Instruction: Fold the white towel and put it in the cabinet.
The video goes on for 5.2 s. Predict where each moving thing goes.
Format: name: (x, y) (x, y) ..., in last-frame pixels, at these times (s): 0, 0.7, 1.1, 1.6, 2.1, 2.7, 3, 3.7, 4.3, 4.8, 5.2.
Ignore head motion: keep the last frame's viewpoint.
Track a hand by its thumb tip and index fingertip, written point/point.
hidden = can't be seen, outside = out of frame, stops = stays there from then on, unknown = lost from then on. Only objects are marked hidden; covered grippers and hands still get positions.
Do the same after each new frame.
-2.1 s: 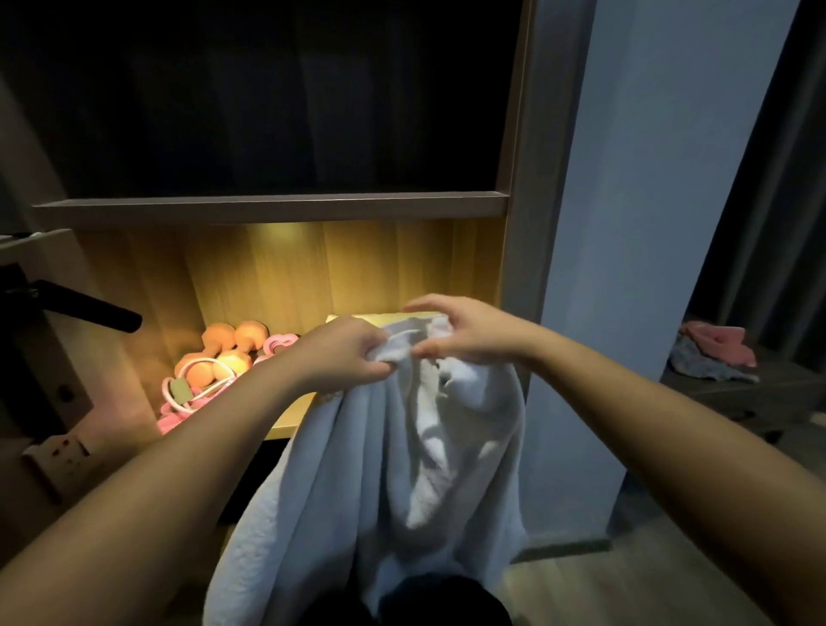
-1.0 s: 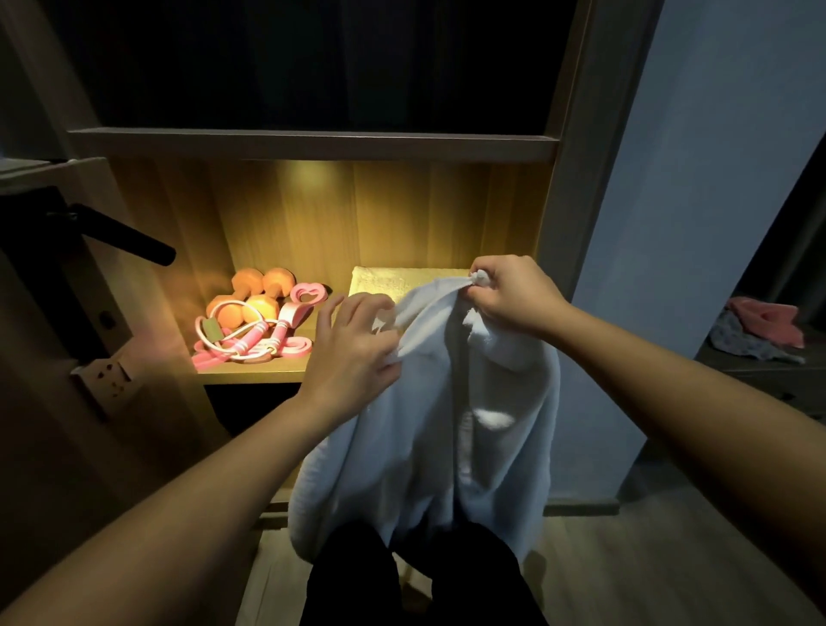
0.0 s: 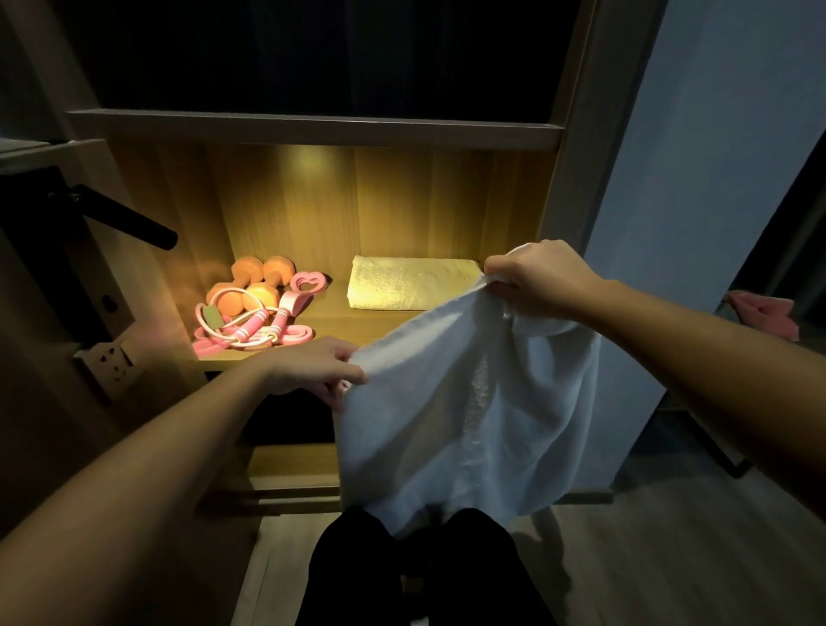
white towel: (465, 407) (486, 410) (501, 424) (508, 432) (496, 403) (512, 385) (508, 399) (494, 402) (502, 408) (497, 404) (471, 419)
left hand: (372, 376)/(376, 377) (432, 369)/(417, 369) (493, 370)/(487, 370) (490, 378)/(489, 376) (413, 388)/(395, 384) (392, 408)/(375, 408) (367, 390)/(355, 388) (345, 406)/(343, 400) (342, 386)/(329, 383) (348, 397)/(345, 398) (400, 345)/(380, 326)
right hand: (489, 281)/(490, 282) (504, 307)/(491, 292) (530, 322)/(520, 308) (533, 315)/(533, 309) (527, 289)/(532, 289) (543, 252)/(554, 250) (554, 267)/(568, 268) (545, 280)/(557, 282) (565, 286)/(582, 292) (542, 282)/(561, 286) (482, 339)/(477, 328)

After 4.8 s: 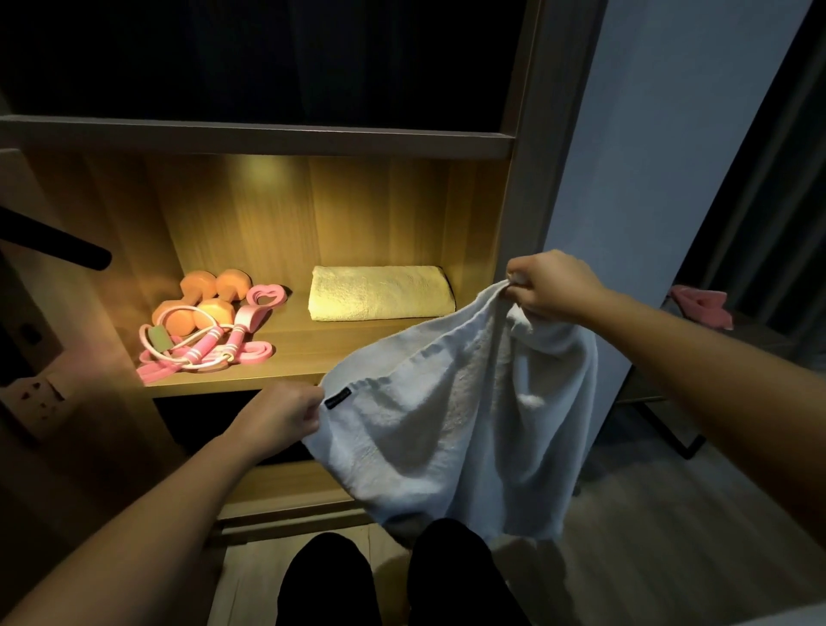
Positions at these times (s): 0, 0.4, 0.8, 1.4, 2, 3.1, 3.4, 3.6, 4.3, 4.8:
white towel: (465, 413) (439, 432) (409, 547) (413, 553) (414, 551) (414, 551) (421, 556) (421, 561) (385, 439) (370, 406)
left hand: (312, 416)/(308, 418) (362, 361)/(340, 343) (375, 497)/(356, 485) (375, 517)/(388, 507) (383, 509)/(393, 508) (381, 510)/(371, 526) (376, 523)/(366, 540) (377, 527)/(367, 541) (146, 329)/(139, 334) (95, 315)/(86, 322)
right hand: (502, 289)/(520, 292) (446, 350)/(440, 339) (400, 517)/(385, 491) (409, 526)/(407, 521) (411, 521)/(412, 517) (415, 523)/(423, 513) (451, 542)/(441, 545) (438, 554)/(442, 559) (594, 322)/(600, 326) (596, 287)/(599, 290)

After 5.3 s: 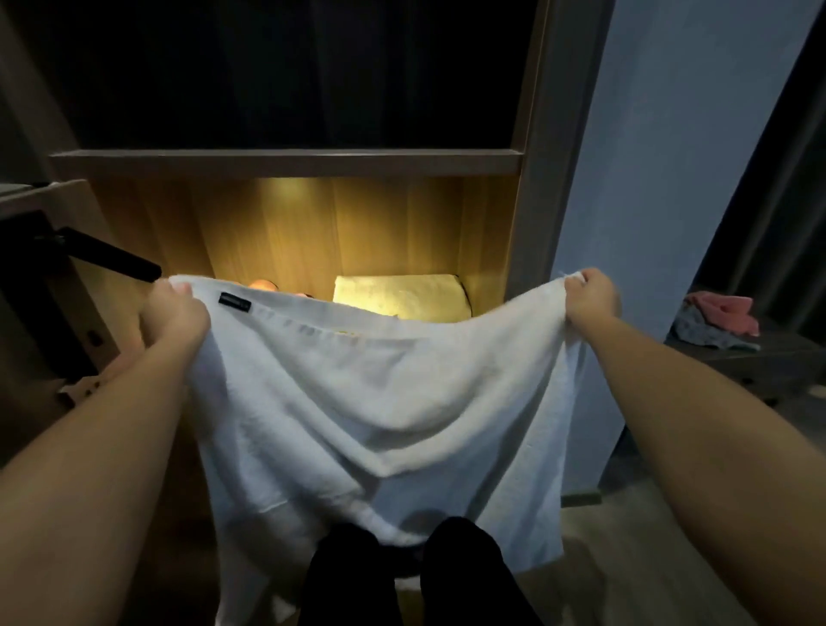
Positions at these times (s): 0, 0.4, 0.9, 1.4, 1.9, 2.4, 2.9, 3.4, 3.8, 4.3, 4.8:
white towel: (387, 432) (394, 420) (395, 417) (398, 445) (405, 469) (399, 480) (396, 456) (405, 333) (406, 315) (413, 564) (420, 600)
left hand: (178, 289)/(175, 296) (247, 276)/(244, 280) (347, 300)/(360, 307) (377, 356)/(383, 359) (392, 394)/(402, 391) (407, 421)/(414, 381) (421, 382)/(385, 385) (333, 269)/(329, 267) (353, 258)/(358, 253) (368, 543)/(378, 533) (364, 570)/(362, 568)
right hand: (575, 280)/(570, 290) (524, 274)/(521, 282) (437, 308)/(441, 320) (413, 360)/(408, 373) (412, 397)/(399, 399) (398, 434)/(392, 409) (406, 404)/(404, 395) (448, 175)/(440, 165) (483, 170)/(473, 174) (475, 481)/(483, 502) (506, 516)/(508, 522)

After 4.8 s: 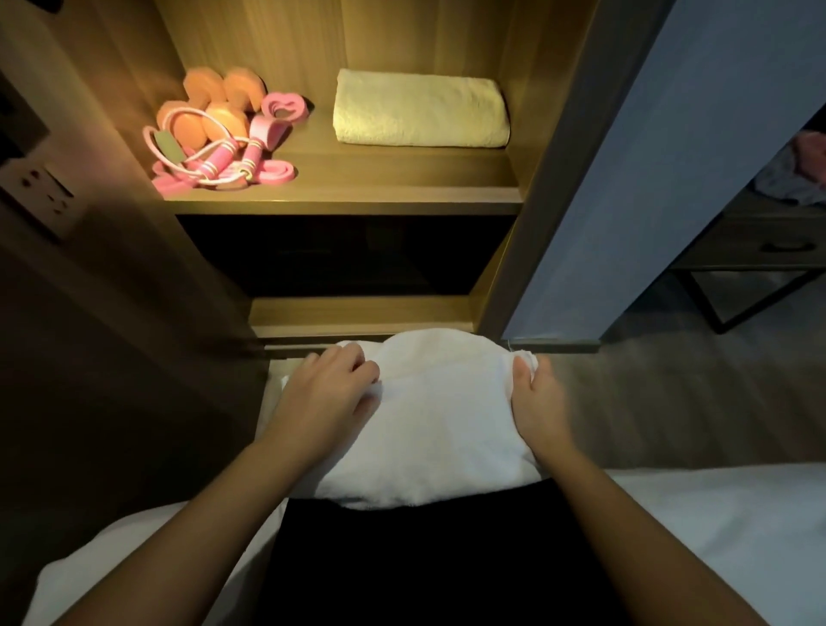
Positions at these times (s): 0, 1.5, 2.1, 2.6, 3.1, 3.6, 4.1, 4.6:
white towel: (426, 419) (426, 423) (424, 432) (427, 423) (413, 412) (419, 407) (394, 397) (391, 396)
left hand: (371, 392)/(369, 390) (405, 455)/(391, 473) (363, 441)/(350, 444) (355, 419)/(353, 408) (311, 420)/(339, 394) (376, 384)/(386, 356) (499, 388)/(503, 345) (497, 395)/(510, 348)
right hand: (521, 356)/(519, 361) (506, 363)/(506, 366) (513, 366)/(510, 373) (521, 358)/(518, 366) (500, 368)/(493, 369) (501, 366)/(497, 363) (510, 372)/(510, 360) (517, 372)/(505, 367)

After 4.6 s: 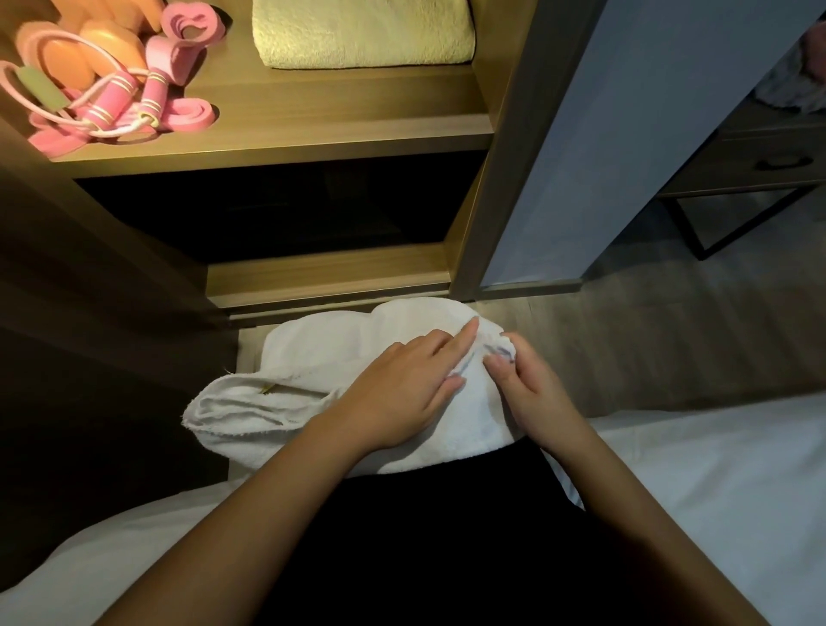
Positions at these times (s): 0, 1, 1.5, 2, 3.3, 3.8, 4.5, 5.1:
white towel: (348, 383) (364, 394) (363, 302) outside (344, 68) (332, 30) (328, 54) outside
left hand: (469, 371)/(482, 315) (245, 451)/(251, 420) (194, 323)/(173, 319) outside outside outside outside outside
right hand: (490, 345)/(478, 336) (475, 330)/(473, 330) (514, 225)/(506, 243) outside outside outside outside outside

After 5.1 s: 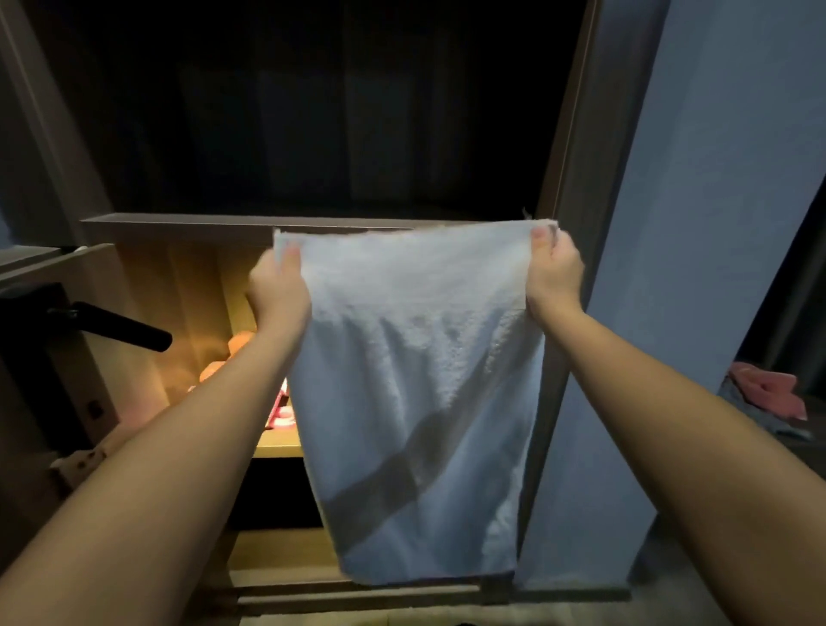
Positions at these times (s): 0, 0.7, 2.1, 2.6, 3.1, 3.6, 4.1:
white towel: (416, 394) (413, 410) outside outside outside outside outside
left hand: (288, 241)/(299, 260) (300, 256)/(300, 273) outside outside outside outside (315, 600)/(318, 599)
right hand: (545, 228)/(535, 243) (526, 258)/(525, 276) outside outside outside outside (511, 606)/(510, 612)

